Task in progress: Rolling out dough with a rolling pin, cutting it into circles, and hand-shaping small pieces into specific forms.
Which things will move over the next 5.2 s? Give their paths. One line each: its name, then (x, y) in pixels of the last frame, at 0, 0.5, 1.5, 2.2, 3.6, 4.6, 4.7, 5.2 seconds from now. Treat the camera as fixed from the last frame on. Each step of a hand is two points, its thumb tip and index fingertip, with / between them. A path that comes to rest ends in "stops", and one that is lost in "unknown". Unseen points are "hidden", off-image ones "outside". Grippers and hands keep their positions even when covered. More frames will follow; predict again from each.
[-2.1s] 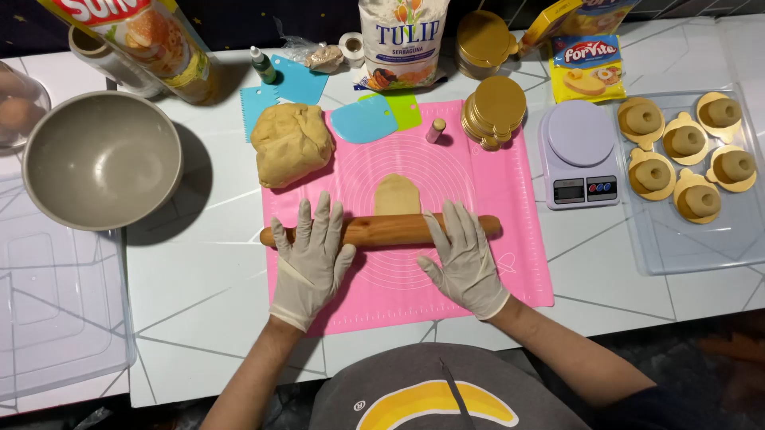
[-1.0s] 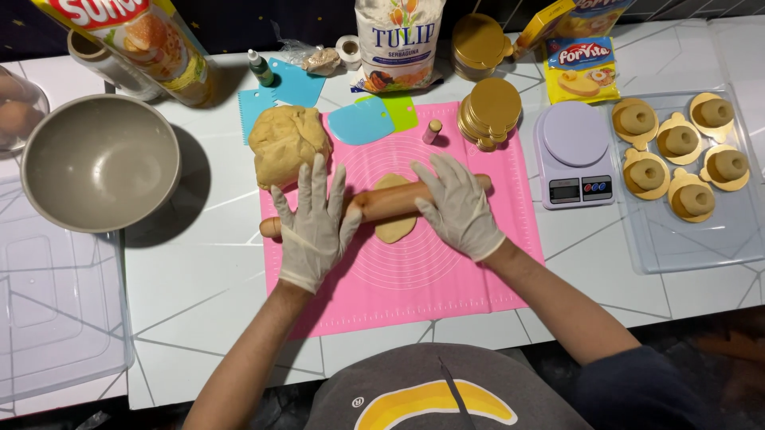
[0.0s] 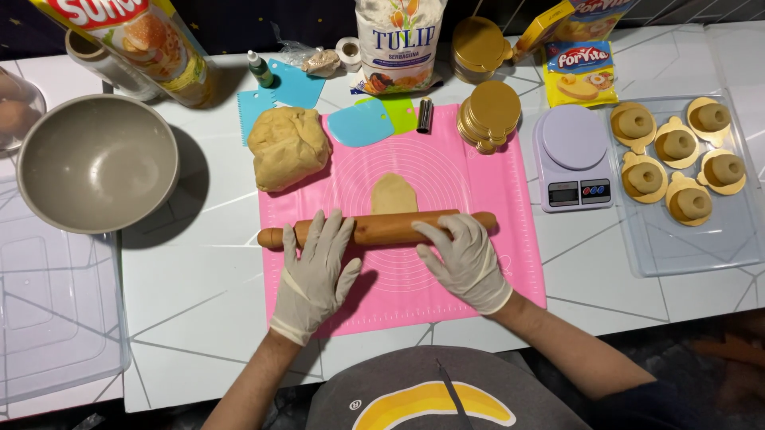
wooden rolling pin: (377, 229) (374, 206) (379, 219) (381, 252) (217, 184) (230, 203) stops
rounded blue dough scraper: (360, 122) (360, 122) (360, 122) (360, 122) (360, 122) (360, 122) (360, 122) (342, 124)
left hand: (359, 262)/(353, 221) (360, 216)/(353, 177) (370, 231)/(365, 187) (386, 268)/(380, 226) (237, 200)/(200, 205) (389, 226)/(377, 184) (396, 230)/(382, 185) (360, 207)/(360, 184)
right hand: (420, 248)/(418, 222) (427, 199)/(418, 174) (428, 224)/(422, 196) (456, 255)/(449, 245) (376, 270)/(379, 218) (399, 238)/(390, 207) (396, 237)/(393, 199) (350, 145)/(342, 93)

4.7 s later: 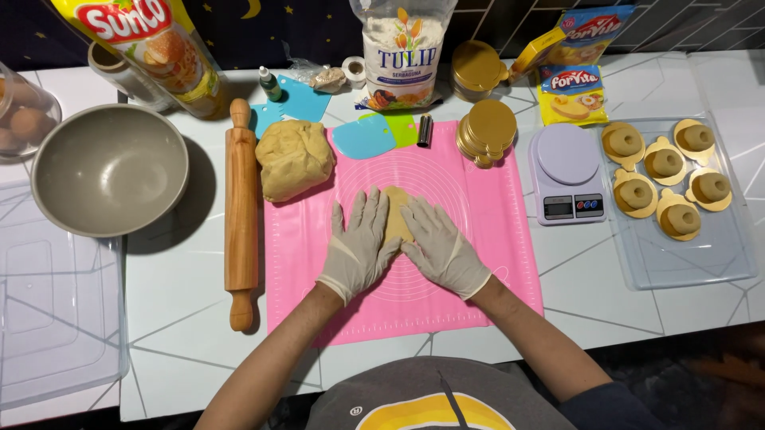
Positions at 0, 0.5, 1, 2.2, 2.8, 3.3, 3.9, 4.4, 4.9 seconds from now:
small flattened dough piece: (397, 215) (394, 222) (394, 222) (396, 226) (394, 226) (384, 225) stops
rounded blue dough scraper: (363, 137) (349, 138) (359, 144) (403, 185) (406, 238) (388, 195) (377, 217) (399, 262) (470, 211)
left hand: (399, 240)/(386, 197) (365, 218)/(365, 196) (381, 233)/(381, 199) (388, 227)/(393, 189) (389, 225)/(393, 188) (355, 206)/(357, 180) (351, 208)/(353, 176) (387, 224)/(374, 201) (356, 202)/(353, 204)
right hand: (399, 247)/(398, 211) (356, 159)/(350, 110) (363, 145)/(376, 135) (408, 165)/(420, 166) (413, 228)/(424, 219) (394, 174)/(412, 173) (395, 197)/(406, 185) (410, 249)/(430, 244) (414, 212)/(413, 187)

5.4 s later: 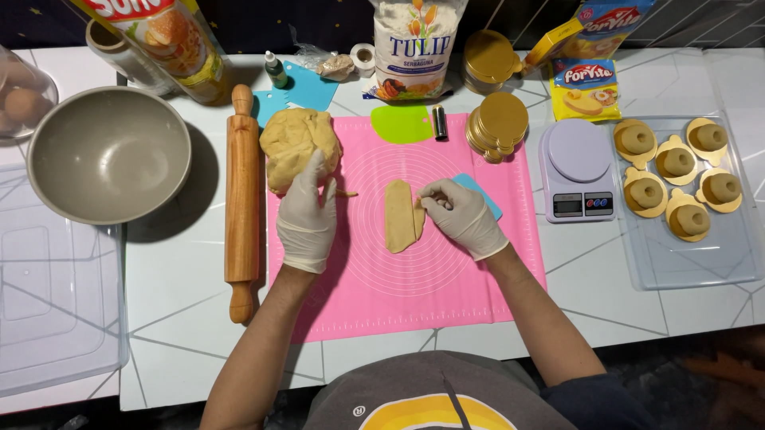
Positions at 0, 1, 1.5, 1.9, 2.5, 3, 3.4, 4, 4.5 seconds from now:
thin curled dough trimming: (344, 193) (344, 193) (344, 193) (344, 193) (366, 195) (381, 221) (382, 222) (375, 220) hidden
tapered dough trimming: (418, 219) hidden hidden (452, 190) (452, 206) (461, 198) (470, 188) (470, 187) (419, 227)
left hand: (326, 179)/(317, 154) (396, 188)/(394, 182) (397, 182)/(392, 178) (386, 173)/(383, 175) (365, 198)/(365, 196) (382, 217)/(385, 211) (381, 213)/(383, 221) (460, 258)/(463, 226) (388, 226)/(376, 244)
right hand: (422, 204)/(420, 195) (399, 195)/(400, 182) (408, 199)/(406, 190) (443, 198)/(453, 170) (460, 198)/(458, 192) (472, 198)/(474, 189) (481, 180)/(472, 176) (467, 176)/(467, 158) (418, 226)/(397, 182)

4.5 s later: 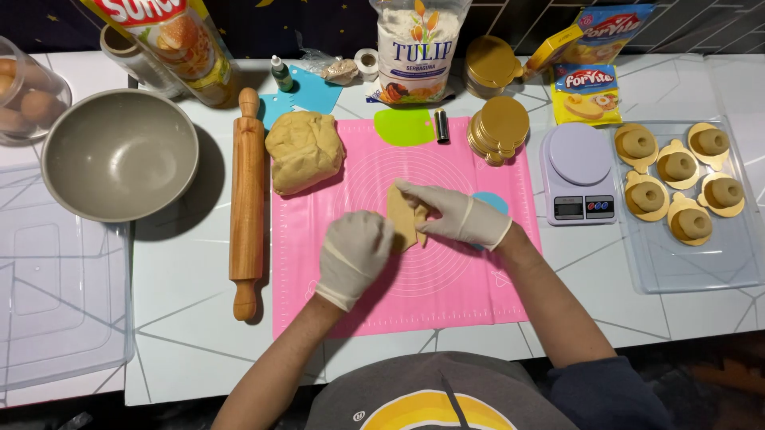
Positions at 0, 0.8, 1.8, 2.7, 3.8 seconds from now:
small flattened dough piece: (402, 217) (400, 216) (401, 223) (409, 218) (407, 191)
left hand: (390, 226)/(377, 243) (391, 217)/(372, 219) (390, 219)/(382, 186) (415, 228)/(416, 213) (399, 212)/(384, 189)
right hand: (419, 227)/(399, 183) (408, 205)/(401, 172) (398, 197)/(394, 188) (410, 191)/(411, 172) (435, 167)/(436, 147)

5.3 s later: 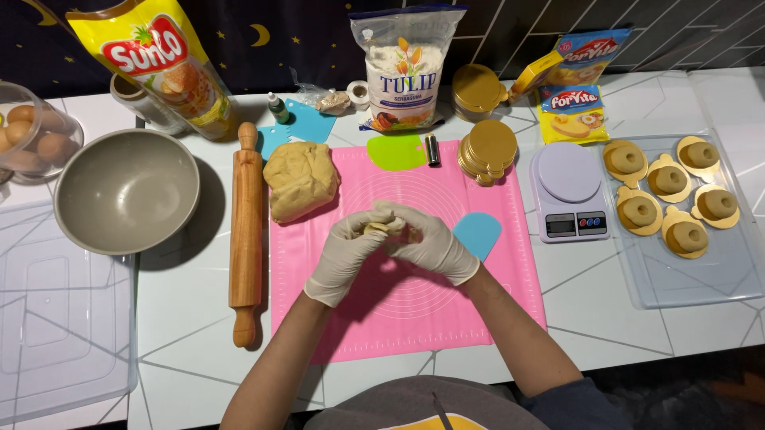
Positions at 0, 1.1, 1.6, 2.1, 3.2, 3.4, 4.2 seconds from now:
small flattened dough piece: (385, 227) (400, 212) (397, 213) (394, 211) (390, 240) (383, 241) (408, 232)
left hand: (391, 232)/(387, 215) (383, 226)/(374, 217) (377, 221)/(369, 214) (377, 228)/(364, 198) (386, 239)/(390, 208) (367, 245)/(375, 216) (416, 254)/(412, 250)
right hand: (376, 251)/(377, 211) (420, 209)/(421, 195) (426, 209)/(428, 197) (426, 201)/(428, 179) (415, 205)/(392, 200) (404, 221)/(381, 237) (406, 217)/(409, 191)

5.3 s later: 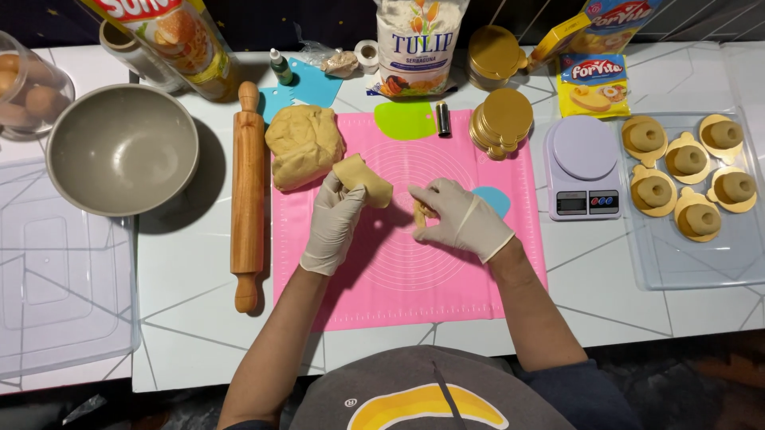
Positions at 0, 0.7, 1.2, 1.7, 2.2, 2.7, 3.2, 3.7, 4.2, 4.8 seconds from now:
small flattened dough piece: (363, 182) (379, 192) (394, 202) (394, 200) (386, 200) (373, 200) (389, 198) (390, 211) (401, 201) (395, 199)
tapered dough trimming: (421, 215) (410, 186) hidden hidden hidden hidden hidden hidden hidden hidden
left hand: (364, 187)/(352, 161) (385, 198)/(385, 181) (396, 206)/(384, 167) (403, 205)/(384, 170) (400, 210)/(382, 198) (389, 195)/(375, 176) (392, 197)/(384, 175) (385, 191)/(396, 194) (401, 207)/(391, 188) (415, 214)/(402, 194)
right hand: (419, 240)/(408, 195) (414, 189)/(410, 167) (410, 186)/(401, 168) (406, 188)/(397, 172) (400, 199)/(388, 186) (380, 214)/(379, 183) (390, 213)/(392, 190) (390, 217)/(391, 191) (396, 211)/(401, 173) (409, 186)/(401, 184)

